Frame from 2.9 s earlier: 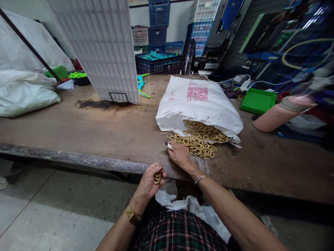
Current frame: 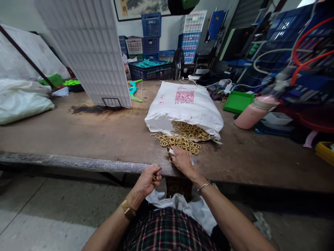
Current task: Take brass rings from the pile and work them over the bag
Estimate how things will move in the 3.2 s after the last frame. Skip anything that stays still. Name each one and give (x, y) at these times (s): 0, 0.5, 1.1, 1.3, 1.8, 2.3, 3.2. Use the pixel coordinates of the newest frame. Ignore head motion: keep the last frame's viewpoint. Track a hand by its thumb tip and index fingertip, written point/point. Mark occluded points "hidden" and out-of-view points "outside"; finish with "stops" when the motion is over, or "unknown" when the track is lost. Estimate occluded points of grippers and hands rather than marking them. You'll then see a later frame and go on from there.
small knife with white-wrapped handle: (171, 151) (174, 156) (174, 156) (172, 158) (171, 165) (167, 166) (174, 159)
brass ring: (171, 160) (167, 157) (166, 163) (166, 164) (165, 163) (163, 165) hidden
left hand: (162, 166)/(157, 170) (165, 157)/(165, 155) (166, 160)/(165, 164) (166, 161)/(165, 165) (164, 161)/(163, 166) (163, 164)/(161, 170) (159, 164)/(161, 167)
right hand: (172, 152)/(171, 151) (168, 154)/(170, 161) (167, 157)/(169, 165) (166, 159)/(168, 165) (169, 165)/(167, 169) (171, 171)/(166, 167) (172, 161)/(175, 158)

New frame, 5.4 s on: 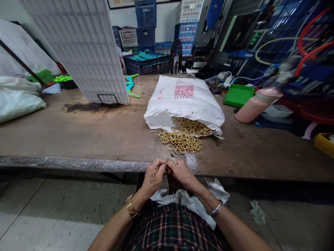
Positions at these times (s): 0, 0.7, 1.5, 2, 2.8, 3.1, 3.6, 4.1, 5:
small knife with white-wrapped handle: (174, 160) (175, 156) (170, 161) (168, 148) (166, 152) (172, 145) (168, 146) (169, 150) (170, 150)
brass ring: (166, 165) (167, 163) (163, 162) (160, 164) hidden hidden hidden hidden hidden
left hand: (167, 164)/(169, 169) (166, 163)/(166, 168) (162, 161)/(161, 167) (158, 160)/(160, 163) (158, 161)/(156, 164) (159, 161)/(157, 160) (159, 161)/(157, 160) stops
right hand: (167, 160)/(169, 169) (168, 157)/(169, 168) (173, 165)/(168, 164) (169, 149)/(169, 146) (170, 153)/(167, 151) (175, 147)/(171, 144) (172, 147)/(172, 145) (172, 152)/(168, 150) (171, 153)/(170, 150)

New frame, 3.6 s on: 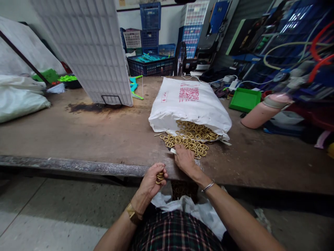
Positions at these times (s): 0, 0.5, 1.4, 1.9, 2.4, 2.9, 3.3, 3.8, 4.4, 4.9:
small knife with white-wrapped handle: (173, 151) (173, 155) (175, 155) (175, 158) (172, 162) (172, 161) (174, 157) (169, 168) (168, 168) (171, 165)
brass ring: hidden (173, 158) (173, 159) (167, 161) (164, 164) (165, 164) (166, 164) (165, 166) stops
left hand: (165, 166)/(162, 166) (165, 166)/(163, 166) (163, 164)/(163, 167) (167, 161)/(168, 164) (168, 167)/(169, 170) (168, 166)/(168, 170) (167, 165)/(166, 170) (166, 166)/(166, 169) (166, 168)/(165, 173) (166, 170)/(165, 175)
right hand: (177, 152)/(176, 149) (177, 157)/(173, 154) (176, 157)/(175, 155) (170, 158)/(170, 160) (166, 161)/(170, 168) (167, 161)/(170, 169) (169, 159)/(170, 167) (173, 172)/(168, 170) (174, 170)/(171, 167) (164, 164)/(165, 169)

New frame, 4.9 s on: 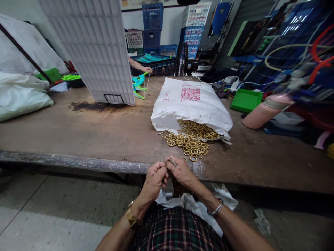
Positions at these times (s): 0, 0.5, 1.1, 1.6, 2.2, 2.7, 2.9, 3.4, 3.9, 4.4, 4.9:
small knife with white-wrapped handle: (173, 162) (174, 161) (170, 168) (173, 162) (174, 163) (175, 162) (177, 162) (186, 161) (186, 158) (180, 165) (180, 164)
brass ring: (166, 165) (167, 168) (166, 166) (171, 169) (168, 167) (167, 168) (165, 167) (159, 167) hidden hidden hidden
brass ring: (183, 159) (183, 159) (183, 159) (183, 159) (183, 159) (183, 159) (183, 159) (182, 160) (178, 163) (172, 168) (171, 172)
left hand: (168, 167)/(167, 171) (168, 168)/(168, 173) (167, 167)/(166, 172) (171, 171)/(170, 177) (168, 168)/(168, 174) (167, 168)/(165, 176) (164, 165)/(162, 172) (159, 163)/(158, 167) (160, 164)/(160, 169) (169, 165)/(171, 166) (171, 171)/(172, 176)
right hand: (166, 161)/(167, 166) (167, 161)/(169, 170) (174, 172)/(168, 171) (177, 167)/(173, 165) (167, 163)/(169, 171) (168, 163)/(170, 173) (173, 160)/(173, 167) (184, 162)/(183, 157) (184, 160)/(187, 158) (174, 165)/(178, 168) (173, 165)/(175, 174)

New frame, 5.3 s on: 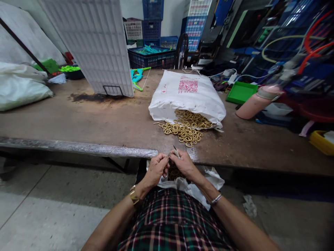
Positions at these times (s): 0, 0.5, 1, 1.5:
small knife with white-wrapped handle: (177, 152) (186, 157) (178, 160) (183, 158)
brass ring: (169, 156) (179, 156) (176, 158) (179, 170)
left hand: (170, 156)/(169, 161) (177, 155)/(174, 160) (176, 156)/(173, 163) (176, 169)/(173, 175)
right hand: (170, 154)/(171, 158) (180, 156)/(180, 162) (181, 164)/(174, 161) (187, 163)/(183, 161)

